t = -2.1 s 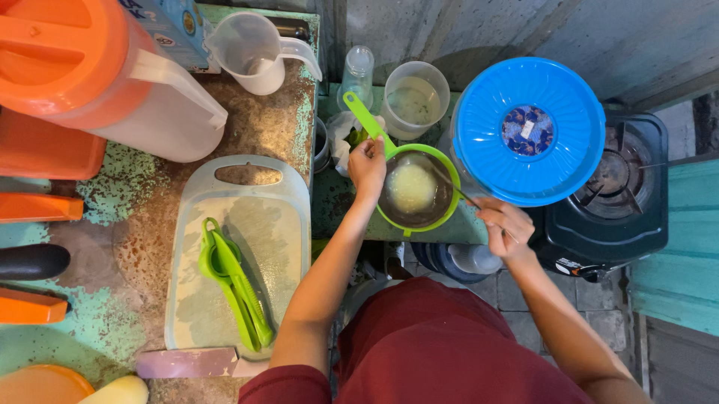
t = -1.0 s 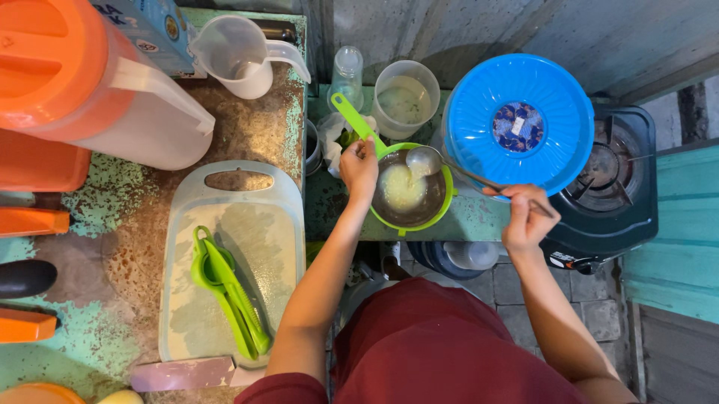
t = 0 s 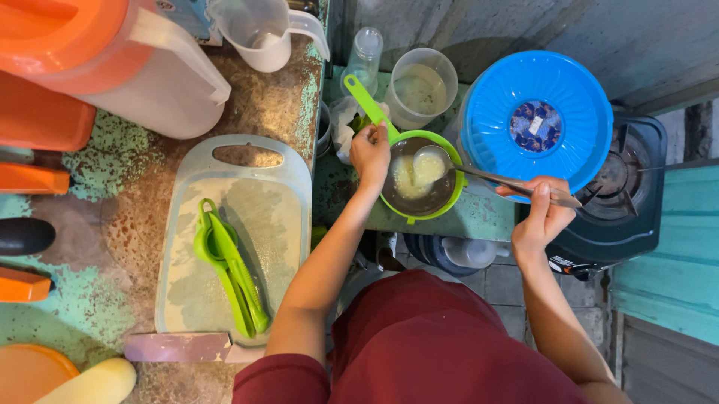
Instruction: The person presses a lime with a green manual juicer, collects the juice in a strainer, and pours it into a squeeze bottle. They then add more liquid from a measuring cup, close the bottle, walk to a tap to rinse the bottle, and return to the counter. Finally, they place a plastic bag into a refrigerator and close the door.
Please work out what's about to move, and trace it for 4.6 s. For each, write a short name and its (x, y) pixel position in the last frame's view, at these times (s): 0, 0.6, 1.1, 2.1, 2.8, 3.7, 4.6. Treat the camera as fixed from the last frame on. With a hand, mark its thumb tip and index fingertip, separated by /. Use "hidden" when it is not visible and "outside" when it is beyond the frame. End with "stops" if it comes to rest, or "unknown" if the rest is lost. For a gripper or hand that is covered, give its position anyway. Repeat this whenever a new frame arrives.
metal ladle: (489, 176) (470, 182) (460, 181) (462, 182) (459, 184) (464, 178) (466, 174)
right hand: (544, 185)/(530, 189) (515, 182)/(502, 185) (495, 190)/(486, 192) (495, 195)/(487, 195) (493, 196)/(485, 197) (507, 188)/(495, 191) (511, 159)/(496, 168)

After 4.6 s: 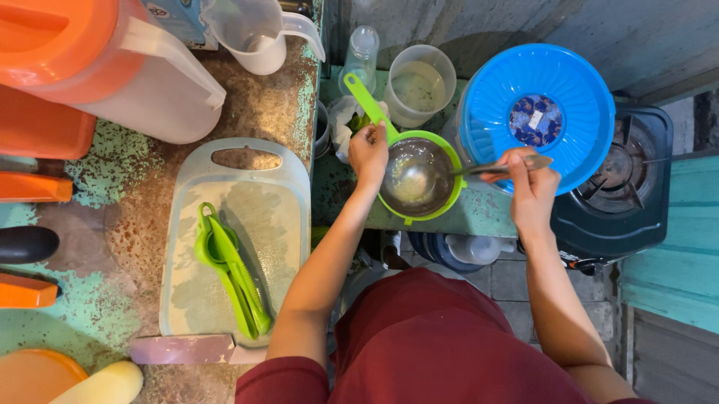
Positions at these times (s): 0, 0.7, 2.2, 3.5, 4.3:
metal ladle: (467, 171) (467, 169) (465, 186) (468, 177) (463, 176)
right hand: (512, 154)/(498, 163) (503, 178)/(494, 183) (503, 196)/(491, 199) (517, 191)/(504, 194) (502, 188)/(492, 192)

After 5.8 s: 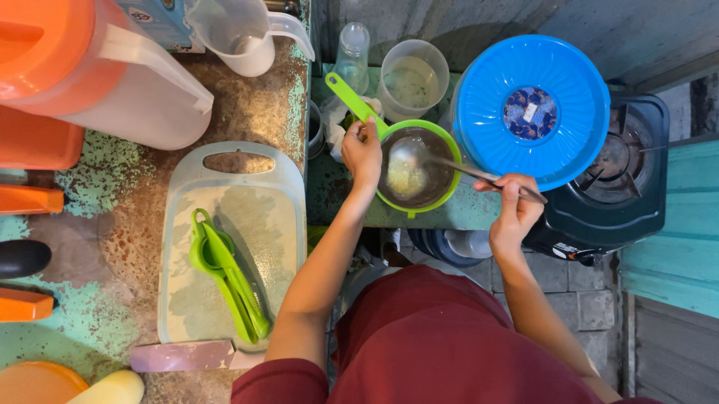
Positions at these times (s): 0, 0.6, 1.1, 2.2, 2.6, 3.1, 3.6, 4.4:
metal ladle: (463, 168) (471, 161) (457, 170) (463, 170) (467, 163) (452, 151) (458, 166) (463, 160)
right hand: (514, 181)/(503, 183) (518, 159)/(504, 166) (510, 155)/(508, 148) (507, 144)/(502, 139) (510, 129)/(506, 126) (483, 146)/(474, 146) (516, 159)/(515, 152) (509, 138)/(506, 134)

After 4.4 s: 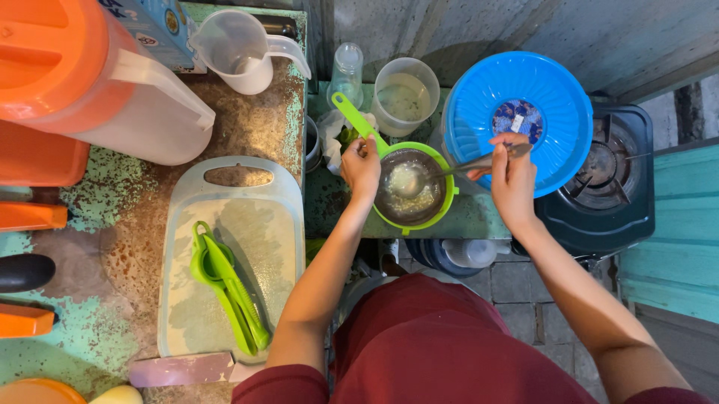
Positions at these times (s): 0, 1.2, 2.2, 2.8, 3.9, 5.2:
metal ladle: (456, 169) (441, 177) (457, 190) (454, 174) (452, 176) (441, 164)
right hand: (500, 148)/(496, 144) (484, 202)/(472, 203) (499, 166)/(495, 163) (491, 160)/(489, 157) (489, 171)/(487, 165) (475, 146)/(472, 141)

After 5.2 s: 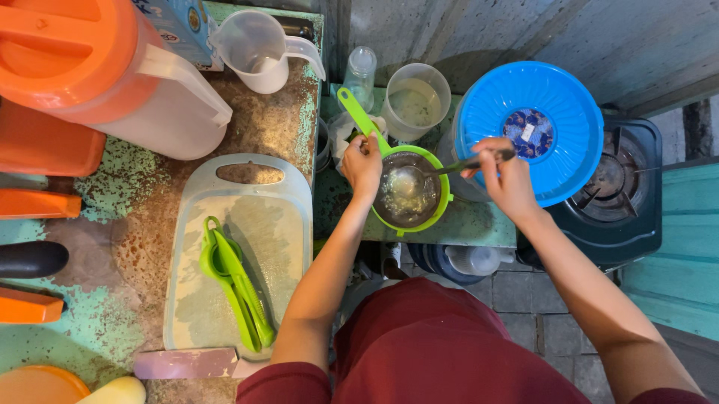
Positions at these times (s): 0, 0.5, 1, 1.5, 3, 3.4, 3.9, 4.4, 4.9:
metal ladle: (448, 169) (436, 205) (435, 200) (432, 206) (458, 196) (429, 153) (373, 150) (394, 153) (437, 184)
left hand: (373, 134)/(370, 144) (374, 133)/(371, 143) (398, 130)/(393, 134) (400, 129)/(393, 135) (360, 154)/(339, 150) (347, 148)/(344, 148) (337, 138)/(338, 139) (333, 137)/(331, 129) (368, 184)/(356, 171)
right hand: (483, 153)/(480, 148) (467, 236)/(460, 237) (460, 232)/(450, 228) (452, 231)/(441, 225) (504, 200)/(494, 195) (474, 152)/(464, 148) (387, 170)/(377, 165) (429, 162)/(418, 160) (464, 215)/(458, 215)

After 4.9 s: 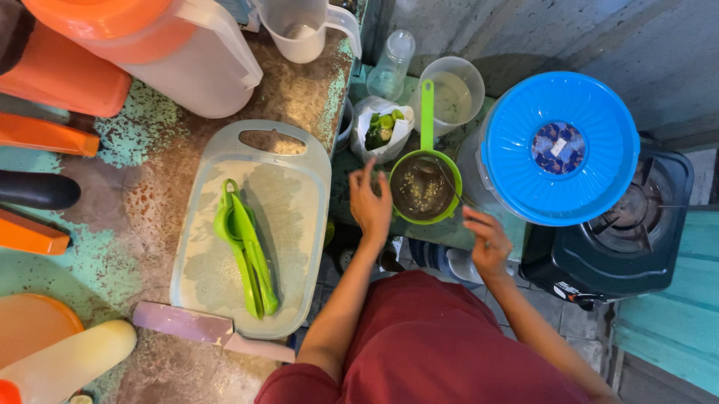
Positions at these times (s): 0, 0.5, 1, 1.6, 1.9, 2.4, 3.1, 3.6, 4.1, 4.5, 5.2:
metal ladle: (452, 186) (438, 199) (441, 208) (456, 193) (456, 201) (440, 218) (447, 170) (401, 141) (447, 170) (449, 207) (452, 208)
left hand: (382, 174)/(373, 159) (391, 184)/(390, 167) (389, 182)/(389, 166) (389, 182)/(380, 163) (388, 181)/(387, 164) (388, 182)/(388, 165) (376, 169)/(378, 161) (369, 157)/(369, 147) (370, 155)/(368, 141) (397, 196)/(390, 174) (390, 188)/(389, 176)
right hand: (474, 222)/(467, 221) (461, 239)/(450, 234) (463, 244)/(453, 241) (473, 236)/(464, 229) (468, 242)/(459, 232) (462, 239)/(454, 232) (476, 180)/(473, 174) (418, 179)/(403, 172) (490, 184)/(482, 176) (468, 239)/(458, 233) (490, 221)/(478, 215)

